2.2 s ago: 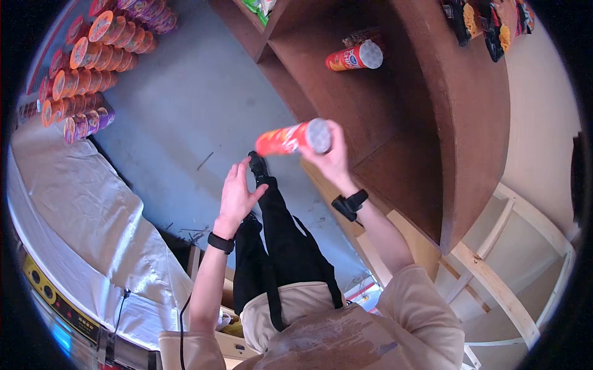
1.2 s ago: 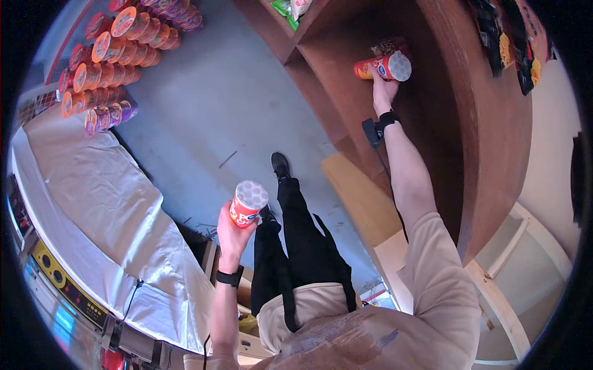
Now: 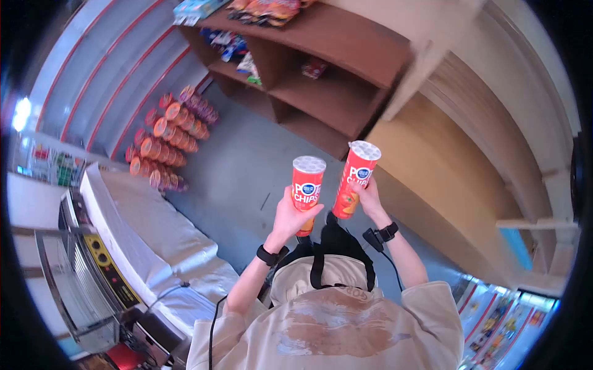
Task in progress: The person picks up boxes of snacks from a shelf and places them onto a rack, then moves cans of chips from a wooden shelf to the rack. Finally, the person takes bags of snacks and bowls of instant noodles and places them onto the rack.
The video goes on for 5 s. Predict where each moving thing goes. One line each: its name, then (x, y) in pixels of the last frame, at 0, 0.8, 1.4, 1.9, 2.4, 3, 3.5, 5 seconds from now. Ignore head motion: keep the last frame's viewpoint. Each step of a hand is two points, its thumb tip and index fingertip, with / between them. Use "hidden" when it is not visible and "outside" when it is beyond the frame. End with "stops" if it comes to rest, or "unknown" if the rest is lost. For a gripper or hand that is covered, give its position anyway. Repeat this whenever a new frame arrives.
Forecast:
red potato chip can: (307, 191) (485, 283) (509, 297) (521, 303) (527, 305) (524, 303) (521, 306) hidden
red potato chip can: (356, 179) (484, 293) (498, 315) (520, 326) hidden (527, 333) stops
left hand: (320, 205)/(301, 189) (466, 283)/(466, 269) (492, 298)/(497, 286) (508, 304)/(512, 295) (518, 306)/(521, 298) (516, 304)/(519, 296) (513, 308)/(516, 299) (522, 326)/(527, 320)
right hand: (349, 183)/(352, 169) (471, 296)/(479, 283) (494, 314)/(496, 311) (519, 324)/(519, 326) unknown

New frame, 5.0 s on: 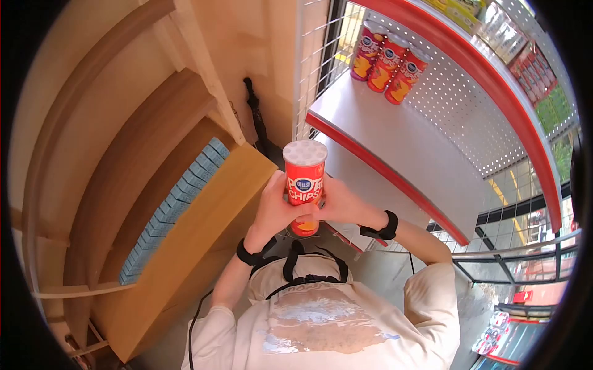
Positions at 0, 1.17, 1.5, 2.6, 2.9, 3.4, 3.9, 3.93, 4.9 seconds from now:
red potato chip can: (305, 185) (436, 91) (426, 85) (391, 180) hidden hidden hidden hidden hidden
left hand: (314, 203)/(300, 176) (250, 267)/(244, 264) (247, 278)/(241, 276) (221, 357)/(221, 357) outside outside outside outside outside
right hand: (304, 218)/(301, 176) (422, 101)/(438, 90) (417, 97)/(434, 90) (226, 286)/(226, 279) (223, 298)/(225, 292) (178, 338)/(179, 332) outside/(151, 367) outside/(151, 367) (102, 333)/(105, 326)

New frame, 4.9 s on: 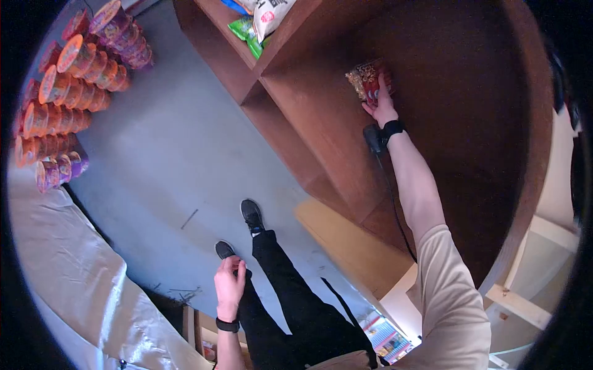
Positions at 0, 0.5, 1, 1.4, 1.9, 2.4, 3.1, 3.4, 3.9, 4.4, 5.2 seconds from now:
red box of nuts: (371, 83) (371, 80) (369, 79) (370, 79) (373, 79) (303, 152) (260, 216) (236, 243) (226, 297) outside outside
clear box of colorful candy: hidden hidden hidden hidden hidden (369, 73) (365, 77) (367, 72) (346, 120) (373, 366) outside
left hand: (241, 263)/(238, 261) (239, 254)/(236, 252) (239, 255)/(235, 253) (237, 255)/(234, 253) (237, 246)/(234, 244) (276, 207)/(250, 182) (258, 230)/(238, 217) (236, 253)/(217, 243) (224, 301)/(204, 292) outside outside/(374, 368)
right hand: (383, 73)/(374, 84) (378, 68)/(374, 76) (377, 66)/(373, 71) (378, 68)/(373, 71) (380, 68)/(383, 75) (308, 157)/(306, 142) (363, 68)/(372, 88) (354, 68)/(377, 90) (320, 123)/(347, 116) (352, 344)/(369, 300) (386, 359)/(390, 347)

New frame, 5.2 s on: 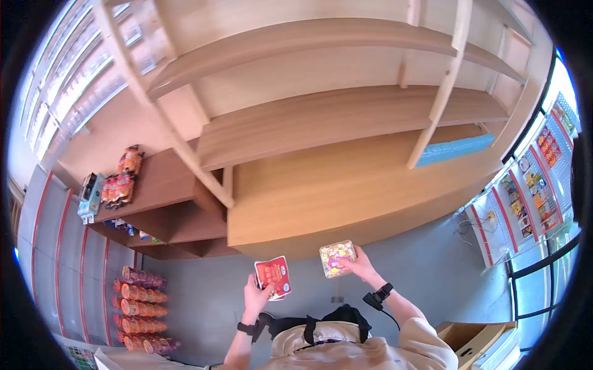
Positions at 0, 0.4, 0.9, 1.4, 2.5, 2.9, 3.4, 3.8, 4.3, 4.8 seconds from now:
red box of nuts: (272, 277) (379, 245) (447, 200) (473, 186) (513, 167) (514, 168) (528, 182) (530, 188) (539, 184) (551, 182)
clear box of colorful candy: (338, 259) (429, 230) (484, 193) (506, 177) (552, 160) (558, 174) (559, 178) (558, 175) stops
left hand: (272, 284)/(261, 279) (379, 250)/(366, 242) (447, 204)/(440, 195) (473, 188)/(469, 180) (513, 168)/(511, 163) (514, 170)/(511, 165) (529, 184)/(526, 178) (531, 190)/(528, 183) (539, 186)/(537, 179) (549, 184)/(547, 177)
right hand: (337, 261)/(347, 248) (426, 231)/(428, 225) (481, 198)/(482, 198) (504, 179)/(503, 184) (553, 163)/(550, 168) (559, 176)/(556, 178) (558, 179)/(559, 183) (556, 178)/(559, 179) (557, 179)/(560, 181) (555, 182)/(554, 174)

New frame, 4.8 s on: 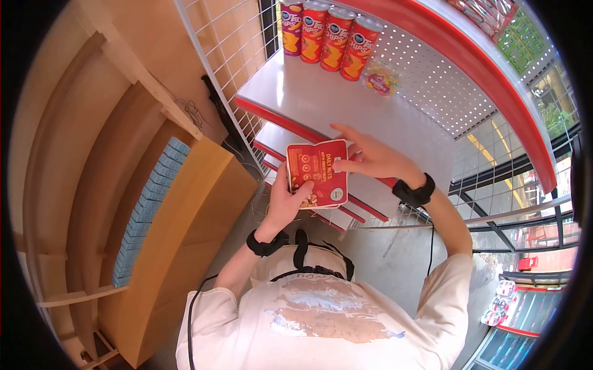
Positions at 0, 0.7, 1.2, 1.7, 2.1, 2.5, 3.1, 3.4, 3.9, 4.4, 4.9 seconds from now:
red box of nuts: (317, 174) (350, 128) (420, 109) (414, 95) (415, 91) (403, 119) (403, 119) hidden hidden hidden hidden
left hand: (310, 183)/(299, 160) (308, 187)/(306, 171) (255, 235)/(253, 231) (245, 265)/(244, 260) (232, 279)/(230, 274) (217, 316)/(216, 312) (214, 362)/(213, 361) outside outside outside outside
right hand: (340, 165)/(334, 129) (362, 140)/(357, 119) (427, 113)/(427, 95) (418, 93)/(421, 77) (415, 90)/(422, 72) (269, 166)/(267, 154) (196, 308)/(193, 304) (191, 326)/(186, 321) (158, 369)/(156, 366) (164, 369)/(163, 364) (162, 369)/(162, 366)

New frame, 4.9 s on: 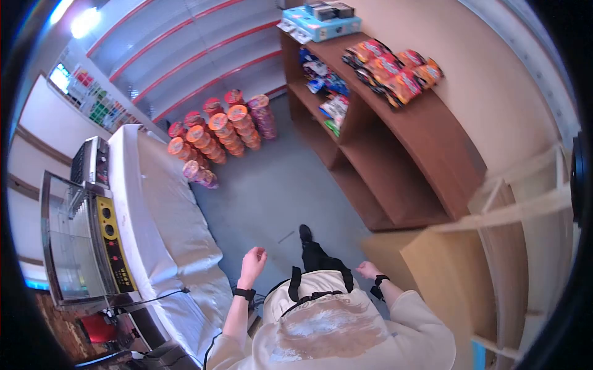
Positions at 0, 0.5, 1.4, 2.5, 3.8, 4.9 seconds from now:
purple instant noodle bowl: (192, 169) (192, 169) (192, 169) (192, 170) (225, 166) (229, 141)
purple instant noodle bowl: (199, 174) (199, 174) (199, 174) (199, 174) (200, 175) (205, 131)
left hand: (265, 254)/(262, 252) (241, 225)/(239, 227) (183, 169)/(183, 171) (190, 178)/(191, 182) (200, 182)/(202, 189) (201, 140)/(196, 141)
right hand: (354, 269)/(358, 268) (328, 184)/(331, 184) (296, 189)/(299, 190) (214, 169)/(219, 169) (225, 162)/(234, 163) (233, 139)/(242, 137)

